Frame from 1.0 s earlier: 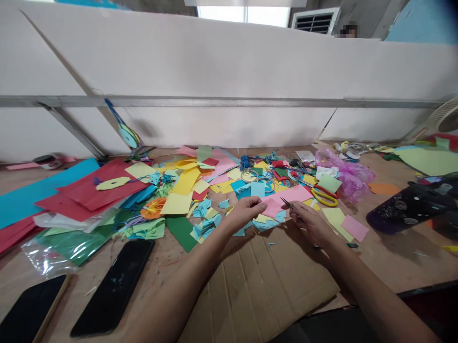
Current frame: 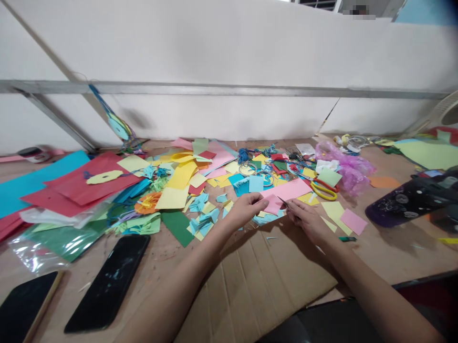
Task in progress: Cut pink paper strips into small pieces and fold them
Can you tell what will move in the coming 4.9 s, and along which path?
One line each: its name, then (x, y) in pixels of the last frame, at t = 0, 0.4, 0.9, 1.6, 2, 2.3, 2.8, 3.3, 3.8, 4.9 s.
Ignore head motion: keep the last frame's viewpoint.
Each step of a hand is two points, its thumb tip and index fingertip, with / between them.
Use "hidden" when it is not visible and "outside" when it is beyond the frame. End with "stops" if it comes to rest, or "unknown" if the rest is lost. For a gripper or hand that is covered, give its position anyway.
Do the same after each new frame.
small pink paper piece: (273, 204) (274, 204) (277, 209) (278, 211) (276, 206) (273, 198) (258, 176) (263, 179) (264, 178) (258, 177)
left hand: (272, 201)/(262, 209) (271, 202)/(262, 209) (274, 204)/(264, 211) (276, 207)/(264, 214) (274, 203)/(263, 211) (271, 195)/(261, 205) (248, 176)/(246, 189) (255, 184)/(253, 191) (255, 184)/(252, 191) (252, 181)/(250, 191)
right hand: (287, 202)/(284, 210) (288, 202)/(286, 212) (286, 204)/(285, 212) (285, 204)/(288, 214) (291, 199)/(289, 203) (283, 190)/(278, 192) (262, 168)/(268, 174) (264, 171)/(271, 178) (255, 182)/(257, 181) (257, 179)/(260, 176)

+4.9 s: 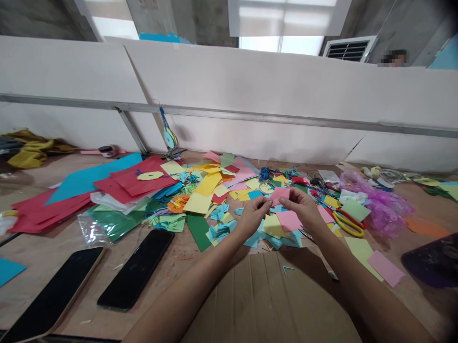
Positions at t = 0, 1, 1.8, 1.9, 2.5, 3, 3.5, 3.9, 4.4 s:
small pink paper piece: (280, 196) (279, 196) (286, 197) (285, 199) (283, 199) (272, 205) (267, 202) stops
right hand: (280, 198)/(282, 197) (282, 197)/(289, 197) (283, 195)/(285, 197) (281, 197)/(283, 199) (279, 199)/(280, 198) (280, 207)/(268, 205) (276, 206)/(271, 206) (274, 204)/(277, 206) (278, 200)/(281, 200)

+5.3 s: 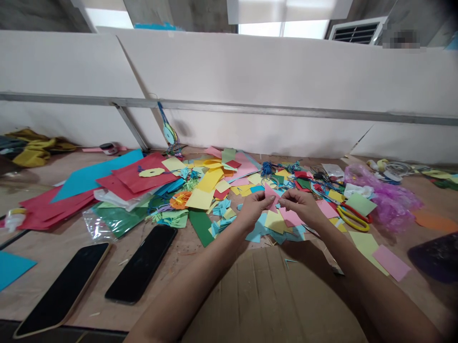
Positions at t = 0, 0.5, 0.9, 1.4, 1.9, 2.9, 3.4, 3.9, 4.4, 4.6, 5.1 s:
small pink paper piece: (272, 197) (269, 194) (272, 195) (275, 195) (279, 195) (283, 197) (283, 196) (281, 196) (277, 199) (278, 200) (269, 193)
left hand: (280, 196)/(275, 198) (277, 196)/(272, 195) (278, 201)/(274, 193) (280, 206)/(278, 195) (281, 207)/(279, 185) (280, 195)/(275, 201) (282, 196)/(276, 203) (277, 195)/(272, 203) (277, 197)/(271, 202) (278, 194)/(273, 200) (270, 186)/(263, 192)
right hand: (278, 200)/(284, 205) (277, 205)/(274, 201) (278, 203)/(277, 202) (277, 199)/(280, 202) (277, 202)/(283, 192) (278, 198)/(282, 198) (280, 197)/(286, 199) (280, 197)/(283, 197) (275, 202)/(279, 206) (276, 199)/(280, 204) (277, 203)/(280, 212)

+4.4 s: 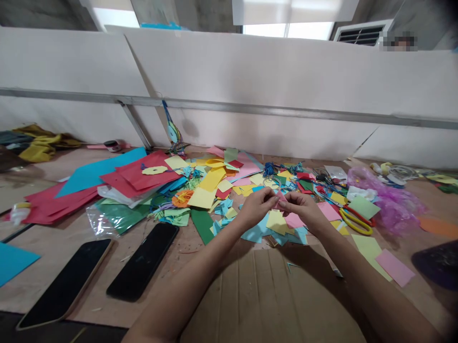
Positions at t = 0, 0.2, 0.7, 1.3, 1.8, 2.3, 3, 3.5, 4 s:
small pink paper piece: (281, 199) (281, 200) (272, 193) (276, 202) (277, 205) (276, 201) (277, 197) (279, 199) (280, 200)
left hand: (280, 197)/(274, 203) (281, 195)/(276, 201) (273, 186)/(266, 193) (281, 199)/(274, 203) (283, 200)/(275, 204) (283, 197)/(275, 201) (281, 192)/(272, 198) (286, 198)/(277, 201) (283, 195)/(277, 204)
right hand: (279, 203)/(281, 206) (279, 200)/(283, 205) (280, 203)/(283, 213) (281, 208)/(280, 210) (277, 212)/(276, 213) (280, 204)/(279, 204) (285, 201)/(281, 202) (279, 203)/(283, 204) (278, 203)/(285, 204)

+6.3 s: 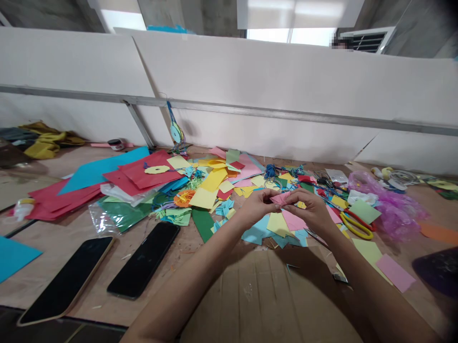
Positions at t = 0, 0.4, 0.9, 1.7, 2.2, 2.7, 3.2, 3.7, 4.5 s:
left hand: (284, 209)/(283, 198) (283, 208)/(283, 201) (287, 202)/(284, 205) (283, 193)/(279, 199) (280, 193)/(279, 199) (279, 195)/(281, 200) (282, 202)/(284, 205) stops
right hand: (283, 206)/(284, 206) (283, 202)/(285, 203) (283, 201)/(288, 205) (284, 200)/(288, 202) (285, 200)/(288, 201) (287, 199)/(288, 202) (292, 199)/(292, 202) (291, 196)/(292, 199) (287, 200)/(290, 198)

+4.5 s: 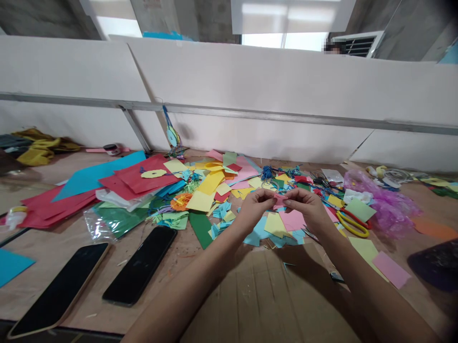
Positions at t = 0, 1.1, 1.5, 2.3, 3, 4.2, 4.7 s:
left hand: (279, 200)/(276, 198) (282, 197)/(277, 201) (284, 201)/(277, 202) (282, 200)/(276, 204) (282, 199)/(277, 203) (279, 199)/(275, 210) (275, 193)/(275, 201)
right hand: (283, 201)/(285, 198) (284, 198)/(284, 198) (283, 200)/(285, 203) (279, 201)/(287, 208) (281, 202)/(287, 208) (279, 203)/(283, 207) (282, 199)/(280, 200)

